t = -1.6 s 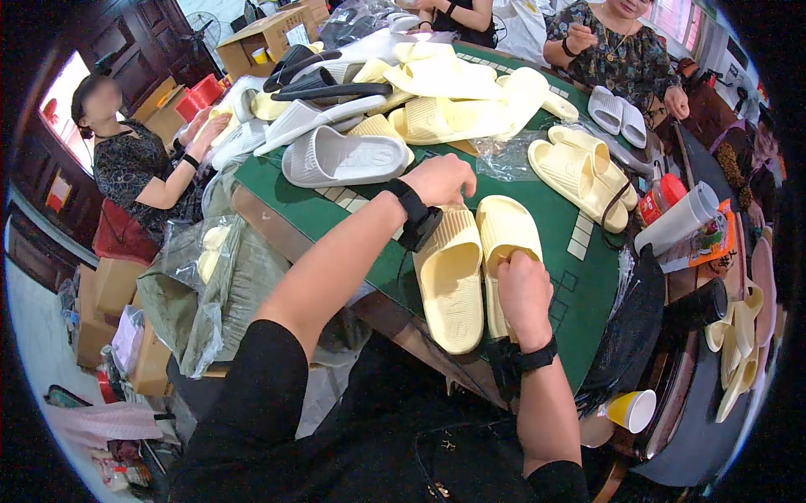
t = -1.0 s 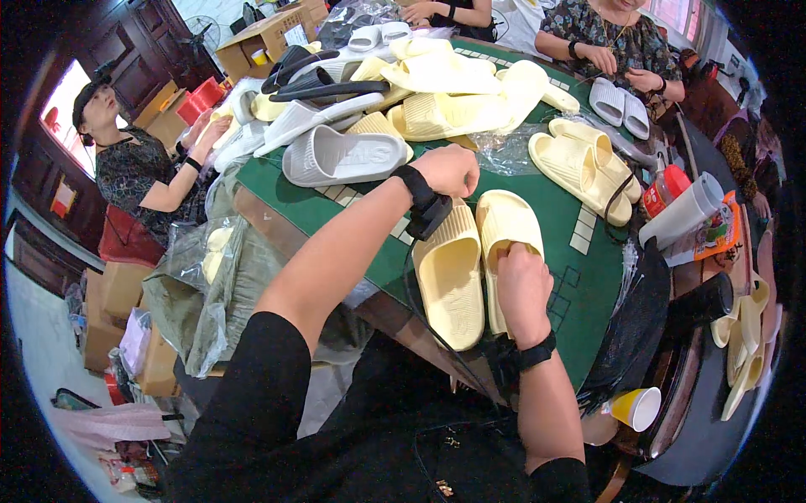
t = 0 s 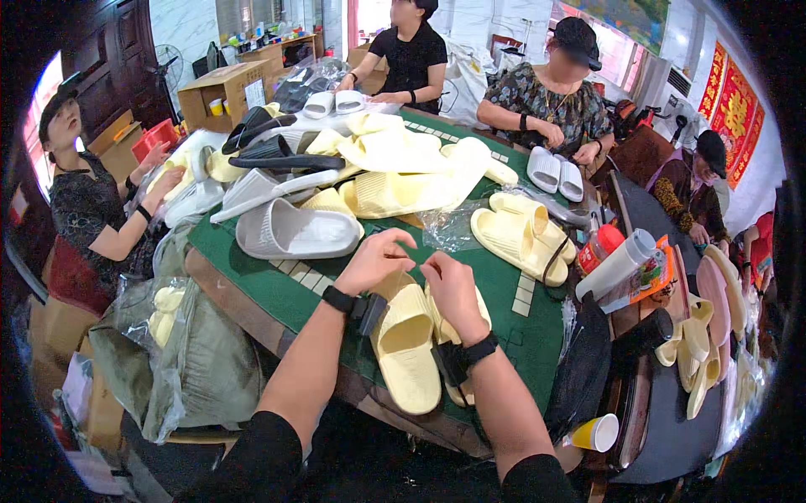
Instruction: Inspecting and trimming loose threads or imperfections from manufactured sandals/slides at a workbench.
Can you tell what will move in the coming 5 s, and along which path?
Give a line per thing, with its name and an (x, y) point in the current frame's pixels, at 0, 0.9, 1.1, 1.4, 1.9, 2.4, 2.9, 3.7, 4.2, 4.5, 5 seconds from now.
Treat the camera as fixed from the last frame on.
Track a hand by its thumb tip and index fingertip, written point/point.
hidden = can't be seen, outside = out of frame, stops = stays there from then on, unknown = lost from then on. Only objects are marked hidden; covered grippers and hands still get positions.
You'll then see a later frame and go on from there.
left hand: (411, 267)/(414, 258) (417, 277)/(419, 272) (421, 268)/(420, 270) (417, 254)/(418, 257) (412, 246)/(414, 249) (419, 261)/(421, 262) (416, 270)/(417, 269) stops
right hand: (425, 265)/(428, 268) (439, 260)/(436, 249) (439, 257)/(439, 256) (429, 252)/(436, 254) (427, 254)/(435, 258) (430, 253)/(432, 255) (423, 256)/(426, 256) (419, 262)/(421, 264) (420, 260)/(424, 262) (428, 253)/(431, 253) (420, 261)/(424, 260)

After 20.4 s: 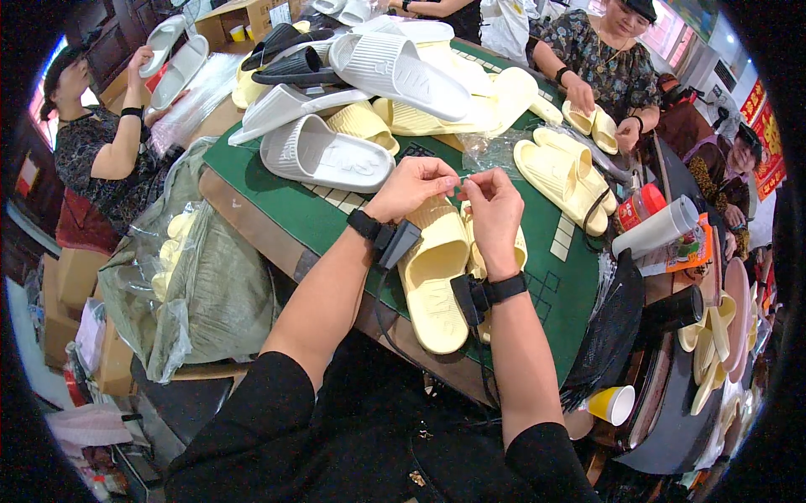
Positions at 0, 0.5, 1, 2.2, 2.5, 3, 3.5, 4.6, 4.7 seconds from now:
yellow ribbed slide: (433, 277) (433, 277) (433, 277) (433, 277) (433, 277) (437, 282) (436, 273) (326, 69) (326, 69)
yellow ribbed slide: (477, 258) (477, 258) (477, 258) (477, 258) (477, 258) (498, 280) (496, 268) (319, 26) (319, 26)
thin clear plastic thread: (461, 180) (460, 180) (460, 179) (429, 155) hidden hidden hidden hidden hidden
left hand: (454, 180)/(456, 184) (454, 181)/(455, 185) (451, 179)/(454, 183) (377, 123)/(383, 117) (386, 121)/(392, 118) (491, 265)/(501, 221) (489, 257)/(492, 208) (451, 336)/(464, 316) (448, 333)/(459, 318)
right hand: (468, 182)/(471, 183) (465, 185)/(469, 187) (465, 184)/(469, 184) (450, 186)/(453, 182) (516, 202)/(518, 200) (557, 384)/(548, 391) (529, 372)/(528, 366) (510, 375)/(509, 368) (507, 374)/(508, 370)

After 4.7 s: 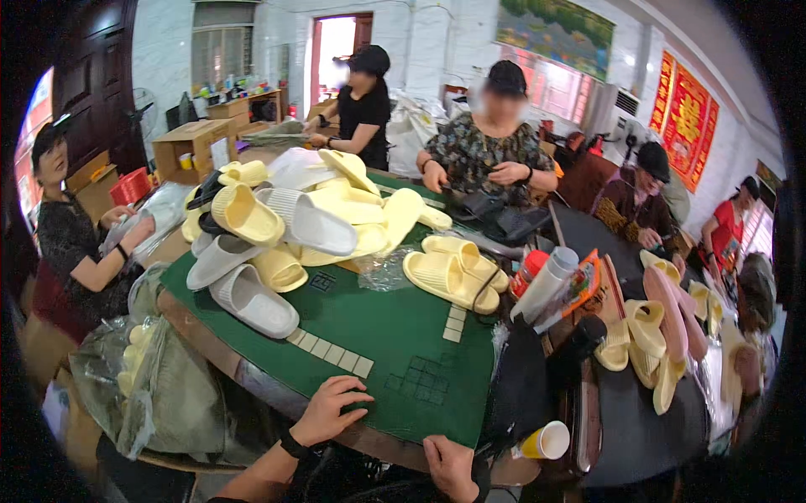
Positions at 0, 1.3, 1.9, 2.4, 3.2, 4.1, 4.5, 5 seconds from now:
smooth pale yellow slide: hidden hidden (691, 358) (705, 344) (582, 335) (363, 343) (365, 366) (364, 392)
smooth pale yellow slide: hidden hidden (719, 326) (727, 319) (695, 255) (404, 339) (400, 362) (402, 386)
left hand: (365, 416)/(371, 403) (360, 405)/(362, 398) (357, 404)/(361, 396) (357, 405)/(360, 399) (375, 406)/(378, 397) (334, 341)/(330, 317) (355, 359)/(354, 328) (327, 427)/(329, 395)
right hand: (426, 442)/(428, 439) (669, 496)/(646, 502) (719, 336)/(710, 340) (746, 315)/(736, 312) (763, 271)/(749, 241) (436, 357)/(433, 360) (430, 396)/(428, 398) (488, 423)/(472, 436)

